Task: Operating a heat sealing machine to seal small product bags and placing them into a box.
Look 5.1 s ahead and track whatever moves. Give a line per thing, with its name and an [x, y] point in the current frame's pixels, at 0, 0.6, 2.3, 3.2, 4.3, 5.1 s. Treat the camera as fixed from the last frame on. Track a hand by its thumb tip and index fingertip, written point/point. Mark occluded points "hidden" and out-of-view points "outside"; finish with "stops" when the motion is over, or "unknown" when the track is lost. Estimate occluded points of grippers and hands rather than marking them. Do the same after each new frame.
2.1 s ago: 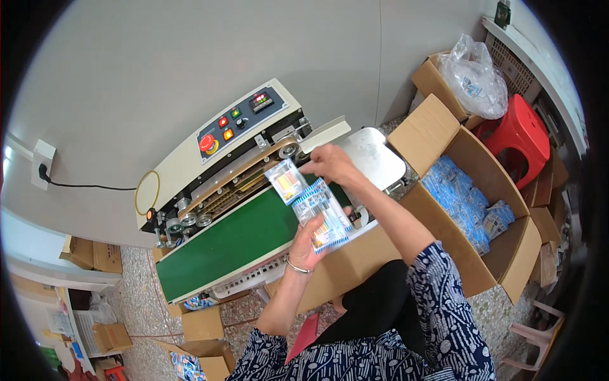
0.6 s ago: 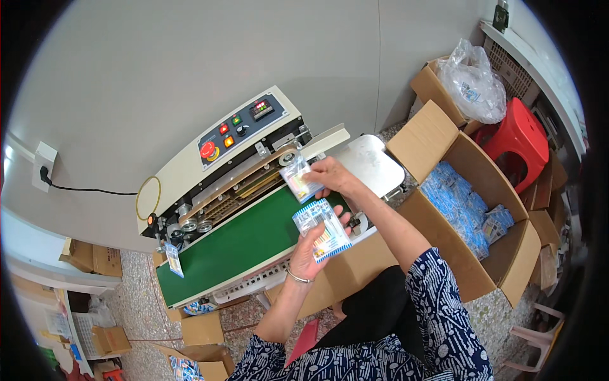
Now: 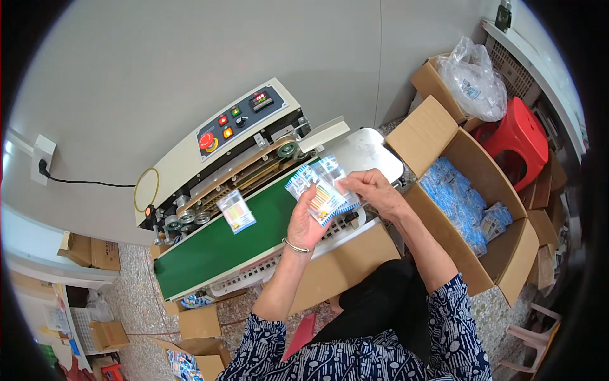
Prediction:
small blue-edged product bag: [338, 183] [329, 154] [188, 243] hidden hidden hidden
small blue-edged product bag: [316, 195] [308, 208] [314, 155] [190, 277] [190, 277] hidden
left hand: [312, 185]/[324, 172] [303, 198]/[315, 185] [329, 241]/[339, 225] [272, 317]/[281, 309] [359, 292]/[365, 283] [483, 229]/[488, 206]
right hand: [341, 186]/[340, 196] [333, 155]/[332, 157] [322, 160]/[325, 163] [392, 190]/[398, 183] [523, 243]/[515, 248] [505, 243]/[513, 235]

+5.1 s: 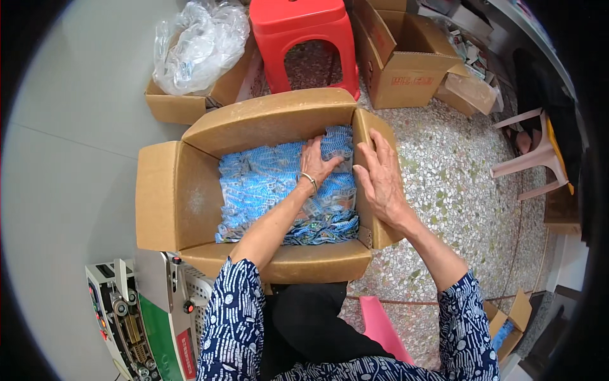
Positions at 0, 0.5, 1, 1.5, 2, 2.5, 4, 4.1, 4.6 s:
stack of blue-edged product bags: [337, 146] [329, 143] [209, 244] [157, 354] [169, 353] [177, 357] [181, 349] [184, 348] [199, 343]
small blue-edged product bag: hidden hidden hidden hidden hidden [176, 369] [179, 352] [177, 352] [193, 353]
left hand: [340, 159]/[320, 132] [335, 156]/[313, 133] [212, 245]/[201, 216] [167, 345]/[159, 330] [174, 350]/[160, 334] [183, 350]/[170, 335] [189, 340]/[174, 327] [190, 339]/[175, 326] [209, 337]/[192, 322]
right hand: [360, 167]/[364, 144] [360, 167]/[362, 145] [301, 198]/[309, 157] [173, 360]/[157, 325] [185, 345]/[175, 328] [196, 351]/[189, 335] [203, 327]/[206, 324] [201, 325]/[204, 322] [211, 332]/[210, 324]

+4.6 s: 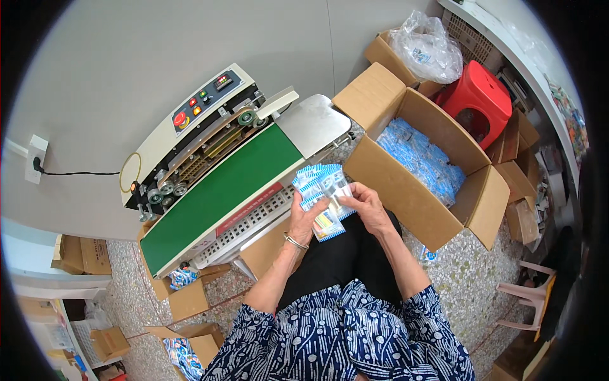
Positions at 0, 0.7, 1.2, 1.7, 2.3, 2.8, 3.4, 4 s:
stack of blue-edged product bags: [318, 198] [305, 194] [279, 207] [277, 209] [260, 185] [261, 181] [261, 193] [266, 194]
small blue-edged product bag: [338, 194] [345, 173] [282, 117] [264, 126] [219, 164] stops
small blue-edged product bag: hidden hidden hidden hidden [269, 174] [273, 165] [276, 118] [239, 150]
left hand: [328, 201]/[315, 181] [310, 197]/[297, 179] [280, 212]/[266, 195] [278, 214]/[265, 197] [260, 187]/[250, 173] [268, 179]/[255, 165] [263, 196]/[252, 182] [267, 199]/[257, 186]
right hand: [342, 197]/[341, 192] [349, 182]/[348, 177] [288, 125]/[287, 122] [273, 131]/[272, 128] [278, 155]/[283, 156] [285, 169]/[292, 168] [287, 121]/[289, 124] [252, 148]/[257, 151]

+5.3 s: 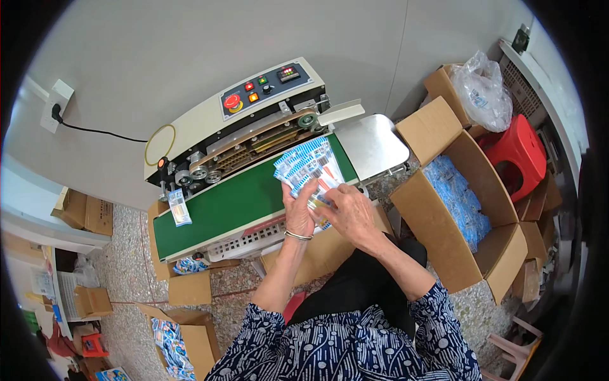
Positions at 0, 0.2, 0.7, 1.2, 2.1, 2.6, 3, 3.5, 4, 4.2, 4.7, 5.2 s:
stack of blue-edged product bags: [310, 175] [304, 170] [301, 169] [294, 161] [298, 209] [304, 212] [304, 213] [296, 194] [299, 192] [300, 188] [293, 181] [287, 197]
small blue-edged product bag: [322, 210] [315, 196] [312, 202] [312, 195] [329, 124] [329, 122] [307, 139] [205, 185] [205, 185] [205, 185] [205, 185] hidden
small blue-edged product bag: hidden hidden hidden hidden hidden hidden hidden hidden [322, 175] [322, 173] [344, 146] [324, 138]
left hand: [314, 181]/[300, 167] [307, 174]/[293, 162] [302, 172]/[287, 160] [294, 169]/[282, 159] [297, 215]/[289, 200] [302, 219]/[293, 203] [303, 218]/[295, 203] [296, 198]/[287, 183] [301, 195]/[292, 179] [303, 191]/[294, 176] [291, 187]/[281, 174] [285, 203]/[277, 187]
right hand: [323, 210]/[332, 195] [323, 205]/[337, 191] [320, 207]/[333, 203] [328, 199]/[335, 198] [339, 141]/[340, 135] [335, 135]/[340, 127] [310, 148]/[314, 139] [326, 169]/[333, 173] [333, 168]/[335, 168] [329, 175]/[332, 180] [351, 145]/[348, 149] [331, 134]/[331, 138]

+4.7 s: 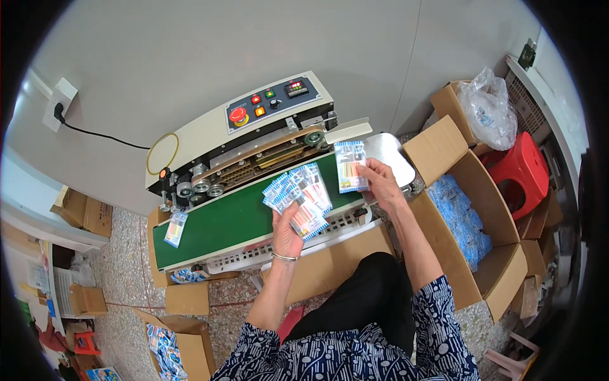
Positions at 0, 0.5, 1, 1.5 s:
stack of blue-edged product bags: [298, 199] [291, 215] [293, 206] [294, 207]
small blue-edged product bag: [351, 166] [331, 156] [274, 172] [274, 172]
small blue-edged product bag: hidden hidden [312, 194] [338, 172]
left hand: [296, 205]/[286, 191] [289, 221]/[281, 204] [295, 211]/[288, 194] [294, 211]/[286, 194]
right hand: [358, 165]/[355, 168] [338, 152]/[338, 156] [326, 181]/[324, 189] [345, 170]/[342, 175]

